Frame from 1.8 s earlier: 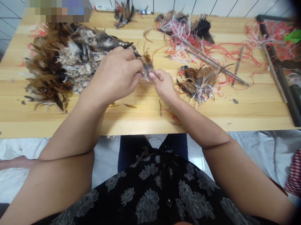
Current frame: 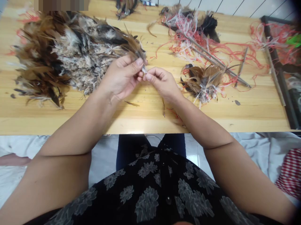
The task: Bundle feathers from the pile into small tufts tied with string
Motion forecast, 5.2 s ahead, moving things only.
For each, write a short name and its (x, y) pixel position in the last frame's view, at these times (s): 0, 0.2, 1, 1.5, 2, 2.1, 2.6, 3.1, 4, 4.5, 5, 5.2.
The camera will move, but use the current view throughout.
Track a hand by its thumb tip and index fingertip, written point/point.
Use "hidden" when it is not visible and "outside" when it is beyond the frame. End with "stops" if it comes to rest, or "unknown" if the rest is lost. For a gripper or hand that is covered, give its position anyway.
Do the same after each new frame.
small tuft of brown feathers: (137, 54) (140, 55) (144, 61) (155, 56) (158, 55) (157, 55) (157, 57) (154, 58) (151, 60) (154, 60) (159, 57) (157, 58)
left hand: (148, 58)/(141, 66) (151, 65)/(145, 69) (152, 75)/(145, 75) (117, 59)/(117, 58) (120, 76)/(124, 73) (121, 69)/(122, 71) (125, 47)/(120, 51) (149, 65)/(138, 64) (155, 69)/(144, 69) (151, 74)/(142, 71) (137, 81)/(134, 82) (145, 66)/(134, 68)
right hand: (135, 71)/(144, 80) (134, 72)/(144, 80) (137, 73)/(147, 80) (149, 64)/(154, 75) (150, 63)/(154, 73) (149, 63)/(153, 74) (148, 63)/(152, 74) (143, 60)/(150, 75) (147, 68)/(148, 77) (143, 68)/(149, 77) (149, 62)/(152, 75) (146, 65)/(150, 76)

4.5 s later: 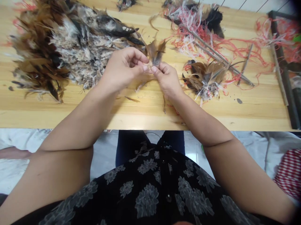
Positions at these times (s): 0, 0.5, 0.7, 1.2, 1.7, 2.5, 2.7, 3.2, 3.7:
small tuft of brown feathers: (156, 54) (161, 51) (158, 52) (151, 57) (150, 55) (140, 50) (139, 47) (147, 53) (158, 51)
left hand: (153, 69)/(143, 66) (138, 76)/(135, 77) (146, 60)/(134, 62) (154, 62)/(141, 65) (155, 66)/(146, 71) (149, 60)/(142, 66) (148, 60)/(139, 65) (156, 65)/(147, 69) (111, 55)/(108, 52)
right hand: (144, 63)/(150, 73) (150, 57)/(153, 70) (147, 60)/(151, 72) (140, 65)/(144, 76) (142, 69)/(146, 78) (134, 66)/(144, 77) (135, 65)/(143, 76) (139, 71)/(149, 78) (150, 63)/(152, 74)

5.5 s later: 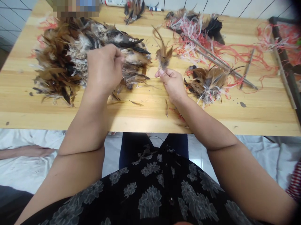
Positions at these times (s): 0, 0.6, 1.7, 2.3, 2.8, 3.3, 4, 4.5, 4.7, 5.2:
small tuft of brown feathers: (164, 58) (156, 61) (152, 65) (144, 60) (160, 55) (162, 53) (153, 59) (155, 60) (157, 60) (159, 58)
left hand: (126, 60)/(125, 63) (153, 76)/(148, 76) unknown
right hand: (154, 64)/(156, 78) (149, 71)/(153, 81) (145, 73)/(151, 83) (135, 76)/(146, 86) (154, 65)/(156, 77) (154, 65)/(156, 78) (147, 69)/(147, 79) (143, 69)/(148, 81) (150, 68)/(153, 80) (152, 66)/(153, 79)

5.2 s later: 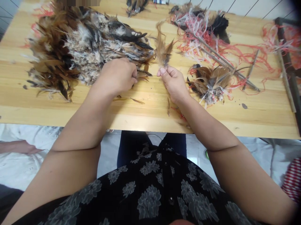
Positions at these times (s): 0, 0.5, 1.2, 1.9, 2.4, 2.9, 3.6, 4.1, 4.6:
small tuft of brown feathers: (163, 54) (162, 54) (156, 57) (155, 56) (158, 57) (160, 50) (161, 56) (156, 58) (161, 54)
left hand: (135, 81)/(133, 78) (143, 60)/(136, 61) (153, 67)/(146, 65) (156, 64)/(148, 63) (158, 63)/(149, 60) (154, 68)/(145, 42) (158, 69)/(149, 71) (151, 74)/(146, 70) (155, 69)/(149, 69)
right hand: (155, 62)/(155, 76) (153, 65)/(154, 77) (147, 67)/(150, 78) (146, 68)/(149, 76) (150, 66)/(151, 77) (150, 61)/(156, 75) (155, 66)/(156, 77) (147, 70)/(153, 80) (148, 64)/(157, 78)

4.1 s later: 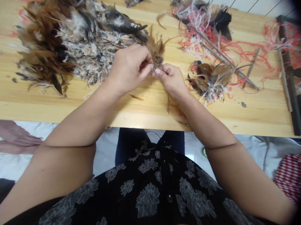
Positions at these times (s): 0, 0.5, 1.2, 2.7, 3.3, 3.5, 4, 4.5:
small tuft of brown feathers: (157, 52) (162, 49) (147, 47) (152, 52) (157, 51) (165, 44) stops
left hand: (150, 69)/(146, 65) (155, 64)/(149, 64) (160, 64)/(149, 66) unknown
right hand: (147, 66)/(153, 76) (148, 58)/(157, 74) (140, 66)/(149, 76) (147, 70)/(156, 77) (152, 62)/(155, 73) (158, 57)/(161, 70) (158, 52)/(160, 69) (157, 56)/(159, 70)

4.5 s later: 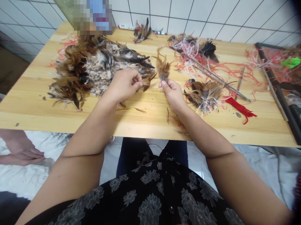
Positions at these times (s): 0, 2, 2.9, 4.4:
small tuft of brown feathers: (163, 69) (163, 70) (158, 74) hidden
left hand: (142, 86)/(139, 85) (142, 85)/(142, 84) (158, 82)/(150, 82) (155, 80)/(149, 82)
right hand: (157, 77)/(159, 88) (157, 78)/(157, 87) (153, 82)/(153, 89) unknown

